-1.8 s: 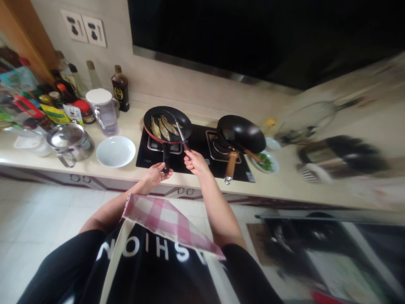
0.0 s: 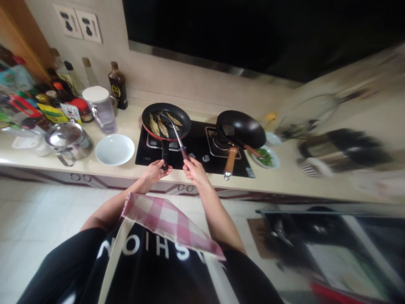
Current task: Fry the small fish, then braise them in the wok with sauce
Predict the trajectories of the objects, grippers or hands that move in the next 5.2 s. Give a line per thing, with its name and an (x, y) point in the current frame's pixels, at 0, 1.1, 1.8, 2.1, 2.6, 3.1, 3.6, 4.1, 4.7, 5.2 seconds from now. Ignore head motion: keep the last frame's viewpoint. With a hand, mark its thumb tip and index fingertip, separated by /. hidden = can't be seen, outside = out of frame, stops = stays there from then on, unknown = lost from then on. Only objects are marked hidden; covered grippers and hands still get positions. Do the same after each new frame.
spatula with steel shaft and dark red handle: (178, 137) (174, 137) (171, 138) (169, 131) (167, 134) (190, 135) (199, 138) (202, 139) (203, 140) (205, 137)
batch of small fish: (164, 124) (164, 124) (166, 124) (167, 124) (167, 123) (167, 120) (167, 120) (167, 120) (168, 122) (168, 116)
left hand: (164, 161)/(165, 164) (164, 161)/(165, 163) (164, 161)/(165, 164) (164, 158)/(165, 163) (164, 157)/(165, 163) (171, 151)/(167, 156) (173, 156)/(167, 156) (173, 157)/(166, 157) (171, 157)/(165, 156) (168, 156)/(162, 156)
right hand: (182, 159)/(183, 160) (181, 163)/(182, 157) (186, 162)/(187, 151) (181, 153)/(183, 143) (183, 152)/(183, 143) (197, 163)/(201, 154) (203, 170)/(208, 161) (205, 172)/(210, 163) stops

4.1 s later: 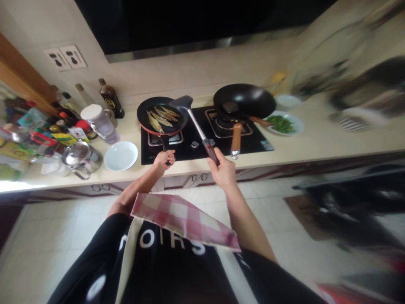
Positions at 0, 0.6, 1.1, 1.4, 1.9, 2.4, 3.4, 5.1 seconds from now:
spatula with steel shaft and dark red handle: (198, 127) (200, 127) (200, 124) (199, 124) (195, 128) (191, 130) (173, 132) (176, 135)
left hand: (176, 152)/(169, 153) (174, 152)/(167, 153) (171, 152)/(164, 153) (169, 152)/(162, 153) (168, 149)/(161, 150) (168, 146)/(160, 147) (170, 153)/(162, 154) (168, 155)/(166, 155)
right hand: (209, 158)/(214, 148) (210, 158)/(216, 148) (211, 156)/(216, 146) (210, 156)/(215, 145) (206, 159)/(211, 148) (203, 158)/(207, 148) (195, 153)/(193, 141) (203, 151)/(199, 140)

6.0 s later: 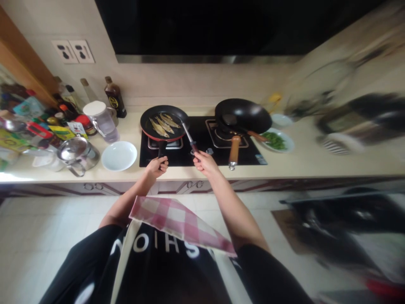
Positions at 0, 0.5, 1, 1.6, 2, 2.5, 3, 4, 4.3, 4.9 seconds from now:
spatula with steel shaft and dark red handle: (188, 134) (191, 127) (190, 129) (187, 130) (187, 135) (185, 140) (185, 137) (188, 131) (186, 132) (178, 128)
right hand: (193, 153)/(196, 154) (193, 144)/(197, 146) (193, 147)/(196, 149) (190, 146)/(193, 148) (193, 156)/(194, 155) (190, 160)/(192, 162) (189, 159)/(191, 160) (191, 147)/(192, 147) (190, 148)/(190, 149) (184, 144)/(185, 144)

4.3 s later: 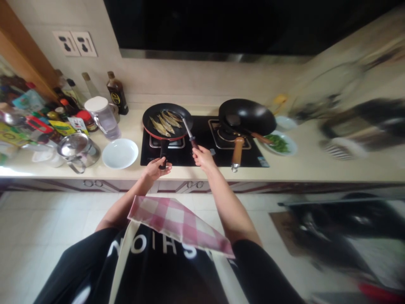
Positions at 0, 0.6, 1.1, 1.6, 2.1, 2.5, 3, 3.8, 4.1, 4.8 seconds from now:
spatula with steel shaft and dark red handle: (189, 131) (181, 127) (191, 140) (192, 141) (193, 140) (194, 141) (195, 141) (193, 139) (193, 139) (189, 127)
left hand: (165, 158)/(165, 161) (163, 157)/(163, 161) (158, 178)/(158, 174) (158, 181)/(159, 177) stops
right hand: (192, 148)/(192, 149) (186, 143)/(187, 144) (192, 163)/(192, 161) (194, 169)/(194, 164) (195, 169)/(196, 163) (196, 169)/(197, 164) (197, 170)/(197, 165) (196, 168)/(196, 162) (196, 168)/(197, 163) (195, 151)/(196, 147)

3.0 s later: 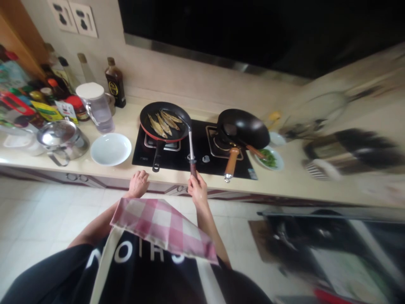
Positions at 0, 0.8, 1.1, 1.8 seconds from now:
spatula with steel shaft and dark red handle: (191, 144) (189, 142) (190, 143) (187, 130)
right hand: (190, 175)/(190, 169) (189, 173)/(190, 167) (189, 172)/(190, 167) (190, 155)/(191, 151)

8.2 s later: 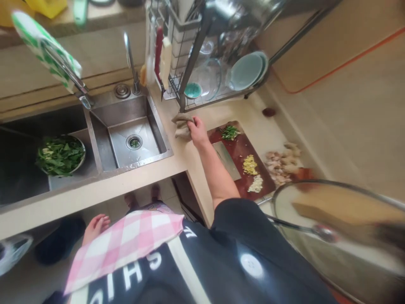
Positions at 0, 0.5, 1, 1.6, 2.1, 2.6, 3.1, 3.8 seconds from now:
grey dishcloth: (182, 126) (158, 112) (163, 114) (159, 167) (97, 194) (92, 130) (91, 199) outside
left hand: (107, 214)/(106, 217) (107, 228)/(106, 228) (111, 226)/(110, 227) (90, 232)/(91, 231) (77, 240)/(78, 239) unknown
right hand: (189, 118)/(185, 117) (154, 126)/(154, 114) (160, 123)/(161, 116) (145, 177)/(151, 166) (106, 199)/(99, 197) (101, 133)/(96, 128) (96, 211)/(93, 204) outside

